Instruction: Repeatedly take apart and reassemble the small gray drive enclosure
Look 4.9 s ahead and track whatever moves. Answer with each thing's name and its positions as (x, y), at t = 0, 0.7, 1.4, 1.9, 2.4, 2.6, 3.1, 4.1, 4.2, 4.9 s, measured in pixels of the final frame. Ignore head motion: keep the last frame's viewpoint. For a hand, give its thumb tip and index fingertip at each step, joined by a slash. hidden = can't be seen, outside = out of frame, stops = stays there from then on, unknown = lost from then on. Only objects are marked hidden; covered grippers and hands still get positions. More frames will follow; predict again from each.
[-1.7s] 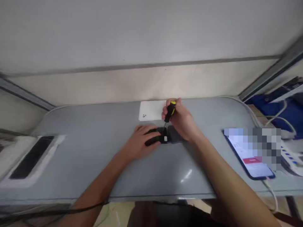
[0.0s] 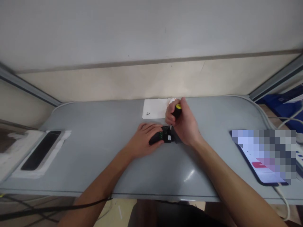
right hand: (190, 92)/(174, 112) (188, 93)/(173, 113) (186, 93)/(173, 113) (188, 93)/(173, 113) (189, 94)/(173, 112) (187, 93)/(173, 113) (183, 93)/(174, 112) (183, 93)/(173, 112) (184, 93)/(173, 112) (189, 92)/(174, 111)

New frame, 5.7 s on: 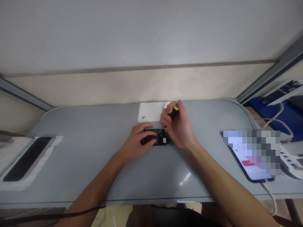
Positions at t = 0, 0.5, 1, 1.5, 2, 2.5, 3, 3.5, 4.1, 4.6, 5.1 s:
black and yellow screwdriver: (173, 114) (162, 122) (173, 114) (188, 106) (194, 104) (202, 101) (190, 113) (179, 127) (175, 124) stops
green circuit board: (160, 137) (160, 137) (160, 137) (160, 137) (160, 137) (162, 135) (155, 134) (162, 156) (159, 155) stops
dark gray enclosure base tray: (155, 138) (155, 138) (155, 138) (155, 138) (155, 138) (155, 138) (151, 136) (150, 134) (149, 135) (148, 134) (147, 132)
left hand: (154, 139)/(156, 137) (150, 133)/(152, 133) (153, 140)/(153, 141) (151, 130)/(151, 133) (159, 114)/(159, 115) (160, 141)/(162, 126) (152, 142)/(157, 129) (159, 161)/(164, 148) (142, 131)/(145, 127) (139, 135)/(141, 134) (140, 132)/(140, 130)
right hand: (182, 95)/(171, 113) (166, 105)/(158, 123) (176, 99)/(172, 114) (196, 90)/(189, 104) (207, 88)/(194, 103) (217, 83)/(201, 100) (180, 105)/(180, 119) (176, 135)/(172, 128) (170, 131)/(168, 126) stops

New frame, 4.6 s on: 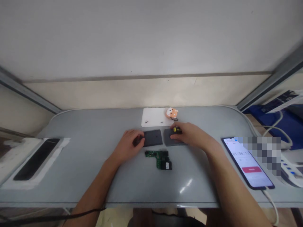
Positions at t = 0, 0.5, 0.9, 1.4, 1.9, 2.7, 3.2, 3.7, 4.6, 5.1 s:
left hand: (143, 139)/(144, 138) (144, 137)/(144, 134) (160, 159)/(157, 147) (150, 142)/(154, 140) (141, 134)/(143, 132) (140, 133)/(143, 130) (139, 131)/(142, 128) (138, 134)/(141, 128) (138, 135)/(142, 129) (136, 134)/(141, 128)
right hand: (172, 137)/(171, 132) (171, 135)/(170, 130) (171, 135)/(170, 128) (170, 134)/(169, 128) (171, 134)/(170, 129) (170, 129)/(170, 128) stops

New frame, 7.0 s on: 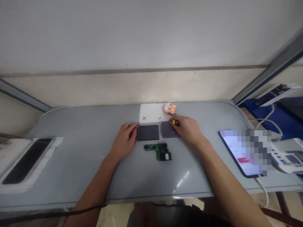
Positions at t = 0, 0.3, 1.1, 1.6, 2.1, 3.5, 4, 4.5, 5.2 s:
black and yellow screwdriver: (176, 123) (176, 122) (173, 158) (163, 135) (161, 137) (180, 115) (181, 113) (183, 112) (180, 113)
green circuit board: (161, 151) (161, 151) (159, 152) (152, 131) (151, 132) (155, 133) stops
left hand: (136, 129)/(140, 125) (136, 128)/(140, 125) (136, 130)/(139, 125) (137, 132)/(141, 127) (137, 133)/(141, 127) (155, 140)/(157, 125) stops
right hand: (173, 123)/(171, 124) (172, 122)/(170, 122) (162, 162)/(161, 152) (156, 138)/(155, 132) (156, 139)/(154, 133) (179, 108)/(174, 114) (184, 105)/(177, 112) (188, 103)/(180, 111) (186, 102)/(178, 111)

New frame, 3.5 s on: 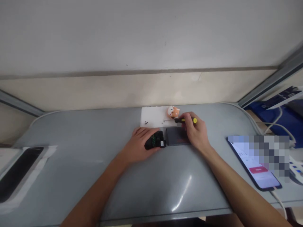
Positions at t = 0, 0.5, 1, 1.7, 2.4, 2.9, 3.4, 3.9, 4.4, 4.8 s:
black and yellow screwdriver: (186, 120) (187, 119) (189, 118) (186, 119) (189, 122) (182, 127) (185, 124) (181, 129) stops
tiny black screw: (164, 122) (163, 116) (165, 120) (162, 124) (160, 127) hidden hidden hidden hidden hidden
left hand: (158, 147)/(160, 131) (158, 146)/(161, 133) (159, 147)/(161, 132) (160, 148)/(161, 132) (160, 144)/(160, 131) (152, 134)/(153, 135) (154, 136)/(156, 137) (161, 149)/(161, 133) (162, 148)/(162, 134) (162, 148)/(162, 135)
right hand: (185, 114)/(179, 120) (190, 111)/(182, 117) (195, 108)/(185, 116) (193, 107)/(183, 117) (199, 109)/(187, 119) (188, 116)/(179, 125) (183, 120)/(183, 119) (173, 127)/(178, 127) (171, 129)/(176, 127) (171, 130)/(175, 128)

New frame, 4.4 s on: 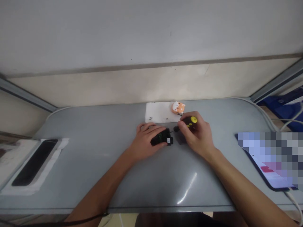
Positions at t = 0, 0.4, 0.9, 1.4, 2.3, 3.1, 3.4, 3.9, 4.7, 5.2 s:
black and yellow screwdriver: (187, 124) (185, 124) (171, 116) (182, 112) (184, 116) (179, 117) (182, 114) (182, 114) stops
left hand: (166, 142)/(166, 129) (166, 143)/(167, 130) (166, 143)/(165, 137) stops
right hand: (177, 123)/(181, 122) (176, 124)/(181, 123) (162, 119)/(166, 121) (178, 105)/(173, 113) (177, 106)/(182, 113) (178, 107)/(179, 113) (188, 97)/(174, 106) (190, 96)/(177, 106) (177, 107)/(184, 113) (180, 105)/(181, 114)

